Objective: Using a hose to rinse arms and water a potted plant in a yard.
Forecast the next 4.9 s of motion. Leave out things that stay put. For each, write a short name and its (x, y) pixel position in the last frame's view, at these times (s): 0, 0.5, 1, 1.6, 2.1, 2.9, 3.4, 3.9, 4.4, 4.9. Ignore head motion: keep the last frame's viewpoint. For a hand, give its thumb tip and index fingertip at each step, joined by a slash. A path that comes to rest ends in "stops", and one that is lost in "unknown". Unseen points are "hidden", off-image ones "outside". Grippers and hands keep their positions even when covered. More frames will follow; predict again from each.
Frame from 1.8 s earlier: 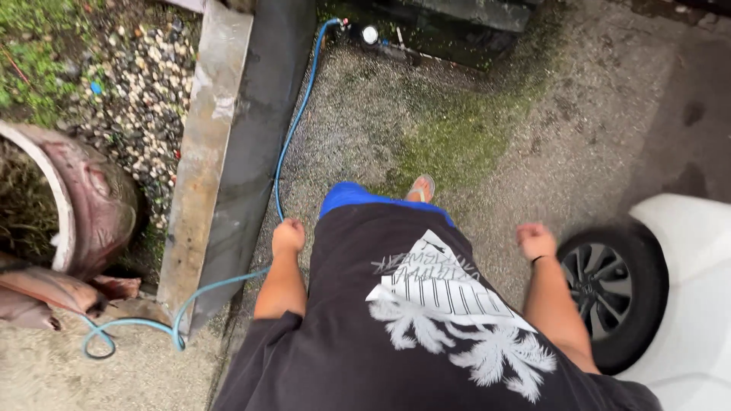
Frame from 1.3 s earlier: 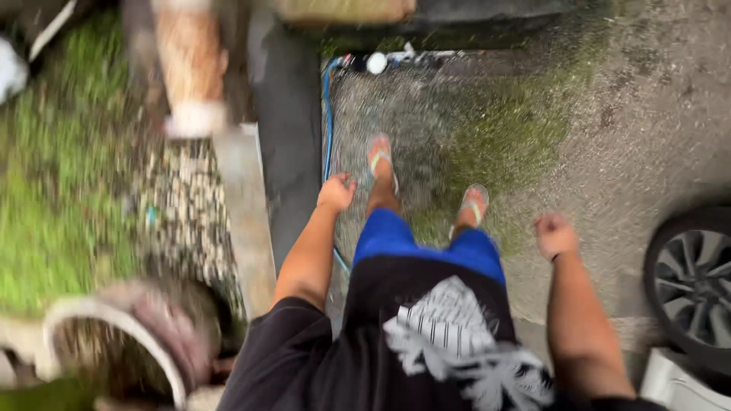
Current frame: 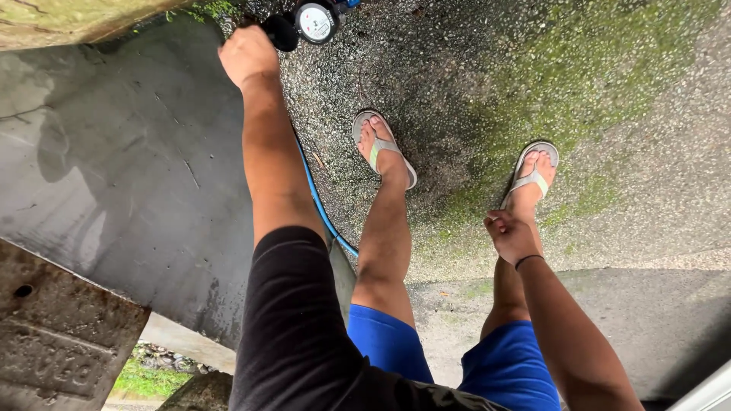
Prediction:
left hand: (250, 39)/(253, 50) (250, 42)/(253, 51) (251, 42)/(254, 50) (332, 172)/(312, 167) (469, 394)/(462, 386) outside outside outside outside outside
right hand: (489, 224)/(488, 218) (494, 220)/(493, 212) (496, 218)/(497, 212) (510, 237)/(511, 229) outside outside outside outside/(470, 394) outside/(375, 408) outside

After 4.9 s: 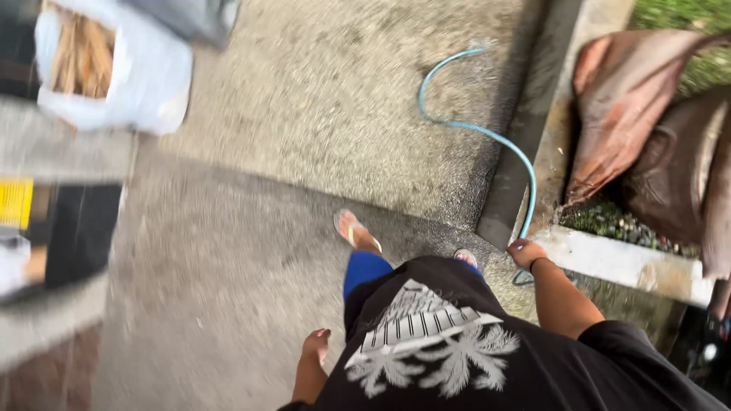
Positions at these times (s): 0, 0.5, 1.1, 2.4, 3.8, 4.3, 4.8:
blue garden hose: (525, 162) (525, 162) (411, 156) (578, 169) (619, 192) (613, 195) (606, 196)
left hand: (326, 328)/(327, 331) (270, 195)/(267, 202) (323, 128)/(323, 137) outside outside outside outside
right hand: (505, 248)/(509, 249) (465, 119)/(463, 121) (472, 56)/(468, 66) outside outside outside outside

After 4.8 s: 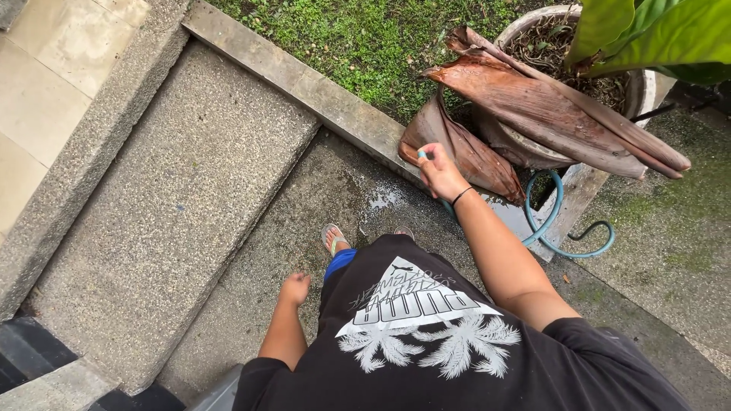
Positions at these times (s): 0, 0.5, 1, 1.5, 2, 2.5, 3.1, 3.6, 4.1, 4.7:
blue garden hose: (546, 223) (536, 220) (525, 215) (535, 224) (531, 215) (533, 214) (533, 215) (447, 215) (440, 220) (437, 216)
left hand: (313, 274)/(306, 274) (318, 275)/(312, 275) (374, 105)/(378, 106) (410, 73)/(420, 98) (416, 78)/(421, 91) (415, 102)/(423, 108) (421, 96)/(428, 89) (417, 118)/(430, 125) (410, 115)/(414, 112) (404, 118)/(408, 116)
right hand: (422, 159)/(422, 151) (415, 153)/(414, 145) (395, 166)/(392, 159) (425, 155)/(422, 146) (427, 132)/(427, 123) (429, 127)/(429, 118) (431, 124)/(431, 115) (421, 124)/(422, 115) (427, 111)/(419, 97) (417, 102)/(408, 94)

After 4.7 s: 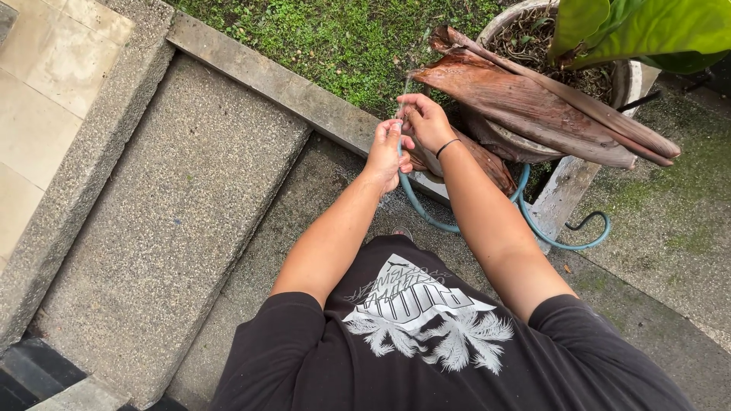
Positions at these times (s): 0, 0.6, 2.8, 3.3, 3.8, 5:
blue garden hose: (434, 221) (439, 234) (442, 228) (441, 214) (440, 204) (444, 209)
left hand: (394, 125)/(397, 122) (409, 137)/(415, 135) (422, 139)/(430, 133) (414, 111)/(422, 106) (400, 95)/(406, 93) (406, 100)/(412, 98)
right hand: (406, 107)/(397, 99) (407, 26)/(389, 28) unknown

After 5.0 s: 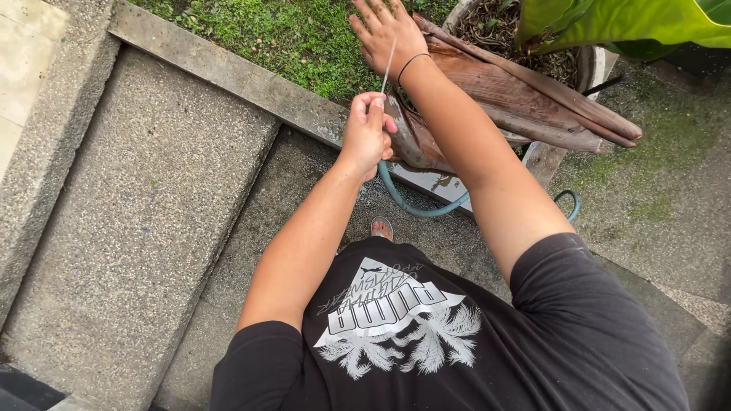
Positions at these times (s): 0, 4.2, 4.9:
blue garden hose: (423, 212) (321, 29) (322, 40)
left hand: (377, 102)/(384, 99) outside outside
right hand: (362, 45)/(353, 11) (249, 33)/(234, 8) (249, 13)/outside

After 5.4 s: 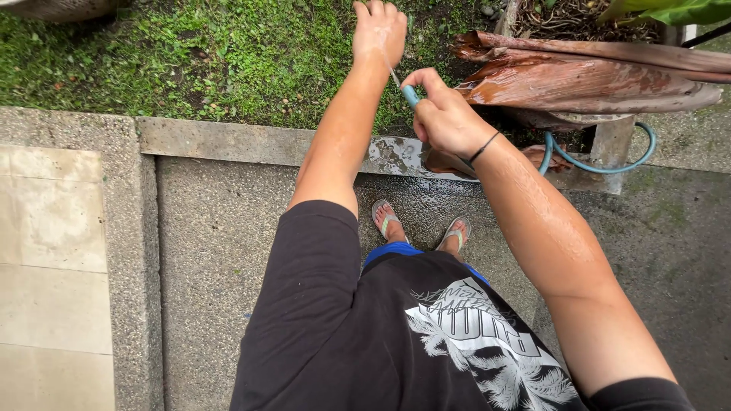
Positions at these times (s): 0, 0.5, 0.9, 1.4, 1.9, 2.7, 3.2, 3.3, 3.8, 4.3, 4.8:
blue garden hose: (547, 156) (553, 160) (559, 162) (559, 156) (558, 155) (553, 157) (546, 160) (544, 161) (538, 189) (552, 191) (594, 197)
left hand: (390, 30)/(387, 14) outside outside outside outside (313, 72)/(309, 87) (290, 229)/(286, 235) (296, 247)/(290, 251) (303, 264)/(304, 265) (322, 296)/(325, 299) (356, 311)/(354, 315)
right hand: (425, 105)/(406, 90) (411, 129)/(394, 115) (428, 182)/(400, 169) (427, 120)/(406, 102) (416, 98)/(389, 72) (451, 111)/(433, 91) (457, 120)/(443, 107) (452, 123)/(439, 111) (426, 142)/(413, 133) (438, 144)/(425, 140) (466, 183)/(449, 176)

